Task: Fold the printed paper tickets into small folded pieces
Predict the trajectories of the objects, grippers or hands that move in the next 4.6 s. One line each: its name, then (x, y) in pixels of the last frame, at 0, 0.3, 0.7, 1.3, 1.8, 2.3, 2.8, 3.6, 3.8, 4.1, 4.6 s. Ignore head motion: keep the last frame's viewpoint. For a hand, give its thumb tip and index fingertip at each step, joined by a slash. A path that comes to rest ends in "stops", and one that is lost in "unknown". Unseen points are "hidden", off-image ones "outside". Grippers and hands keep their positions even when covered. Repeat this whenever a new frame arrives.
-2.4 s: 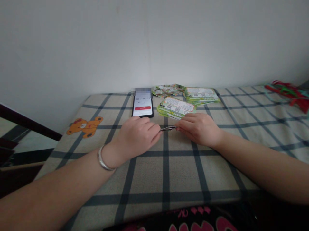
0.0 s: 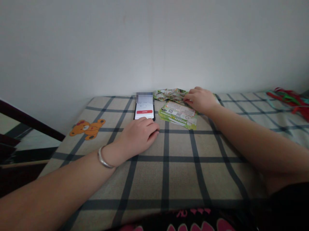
green and white printed paper ticket: (178, 114) (178, 114) (178, 114) (177, 116) (178, 117) (177, 116) (177, 116) (178, 118) (178, 119) (178, 120) (178, 122)
left hand: (157, 132)/(157, 132) (158, 132)/(157, 132) (157, 133)/(157, 132) (157, 133)/(157, 132) (157, 134)/(157, 133) (157, 134)/(157, 132) (157, 133)/(157, 132) (157, 134)/(157, 133) (158, 134)/(159, 133) (162, 139)/(166, 137) (162, 143)/(167, 141)
right hand: (186, 100)/(185, 102) (186, 101)/(184, 100) (190, 123)/(183, 117) (193, 130)/(182, 124) (188, 132)/(181, 126) (188, 131)/(180, 125) (188, 130)/(180, 124) (182, 133)/(184, 135) (179, 136)/(183, 138) (175, 140)/(176, 141) (173, 141)/(171, 137)

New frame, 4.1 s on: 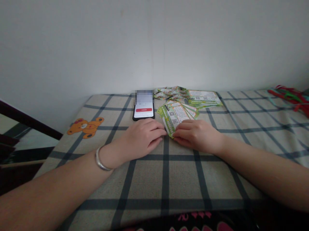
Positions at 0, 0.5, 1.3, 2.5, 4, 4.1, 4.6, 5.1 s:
green and white printed paper ticket: (178, 119) (178, 120) (177, 121) (174, 127) (167, 142) stops
left hand: (162, 138)/(166, 136) (162, 142)/(167, 140) (161, 139)/(165, 137) (160, 137)/(164, 134) (163, 135)/(166, 132) (163, 136)/(166, 131) (162, 138)/(164, 130) (163, 139)/(157, 133)
right hand: (175, 139)/(177, 140) (173, 140)/(171, 136) (174, 137)/(174, 137) (184, 139)/(182, 140) (172, 142)/(175, 141) (171, 139)/(175, 138) (170, 135)/(174, 132) (170, 135)/(171, 129)

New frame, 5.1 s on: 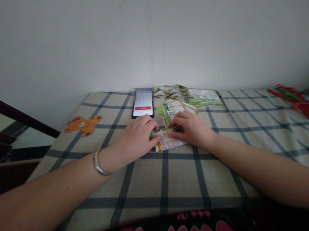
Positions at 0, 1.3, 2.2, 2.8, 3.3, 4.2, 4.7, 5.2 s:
green and white printed paper ticket: (168, 139) (167, 141) (167, 132) (167, 129) stops
left hand: (162, 137)/(156, 131) (161, 137)/(163, 131) (158, 127)/(159, 122) (156, 123)/(155, 119) (155, 121)/(154, 118) (156, 122)/(153, 118) (155, 122)/(152, 120) (155, 123)/(154, 123)
right hand: (169, 133)/(171, 128) (168, 136)/(170, 130) (171, 128)/(176, 126) (176, 123)/(175, 115) (176, 124)/(175, 117) (176, 123)/(176, 116) (175, 122)/(175, 116) (175, 123)/(178, 118)

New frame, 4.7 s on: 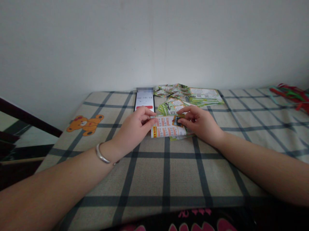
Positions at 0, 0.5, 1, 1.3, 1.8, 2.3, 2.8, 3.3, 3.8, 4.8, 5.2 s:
left hand: (157, 120)/(154, 118) (157, 122)/(156, 121) (157, 123)/(156, 123) (157, 123)/(155, 123) (156, 123)/(156, 123) (155, 124)/(154, 125) (156, 125)/(155, 125) (156, 125)/(155, 125) (156, 125)/(154, 124) (157, 132)/(155, 131) (159, 136)/(155, 132)
right hand: (178, 121)/(177, 115) (177, 122)/(180, 117) (177, 123)/(180, 120) (177, 124)/(178, 120) (178, 123)/(177, 120) (177, 124)/(176, 122) (176, 125)/(176, 123) (175, 124)/(175, 121) (176, 124)/(176, 121) (174, 132)/(171, 129) (173, 133)/(171, 129)

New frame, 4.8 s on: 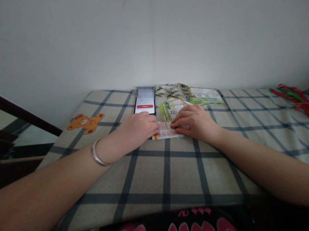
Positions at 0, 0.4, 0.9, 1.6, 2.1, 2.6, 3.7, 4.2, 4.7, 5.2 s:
left hand: (158, 131)/(156, 130) (159, 134)/(155, 130) (159, 134)/(156, 130) (163, 136)/(169, 139) (164, 139)/(168, 140) (161, 139)/(165, 142) (150, 139)/(157, 143) (151, 131)/(155, 141) (146, 135)/(151, 145) (157, 138)/(153, 140)
right hand: (174, 131)/(171, 128) (173, 132)/(172, 128) (173, 134)/(171, 127) (173, 134)/(172, 128) (173, 134)/(172, 128) (173, 133)/(172, 128) (173, 133)/(172, 128) (174, 133)/(172, 128) (174, 133)/(172, 128) (174, 140)/(169, 140)

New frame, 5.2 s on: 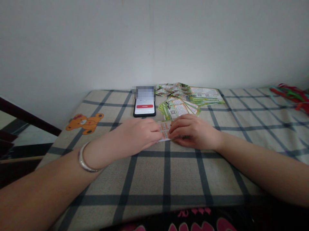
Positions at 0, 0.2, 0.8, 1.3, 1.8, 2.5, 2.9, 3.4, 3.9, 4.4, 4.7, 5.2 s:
left hand: (157, 139)/(154, 141) (159, 138)/(157, 138) (159, 138)/(164, 139) (159, 138)/(163, 138) (158, 137)/(162, 139) (153, 133)/(154, 140) (152, 133)/(153, 141) (152, 132)/(152, 141) (152, 134)/(152, 140) (162, 137)/(162, 134) (164, 137)/(161, 135) (167, 136)/(163, 138)
right hand: (175, 141)/(169, 140) (174, 141)/(167, 140) (178, 139)/(169, 140) (182, 139)/(177, 142) (187, 140)/(183, 143) (192, 139)/(188, 145) (193, 139)/(189, 144) (194, 139)/(189, 144) (191, 135)/(187, 141) (176, 137)/(171, 132) (176, 134)/(175, 134) (176, 134)/(173, 135)

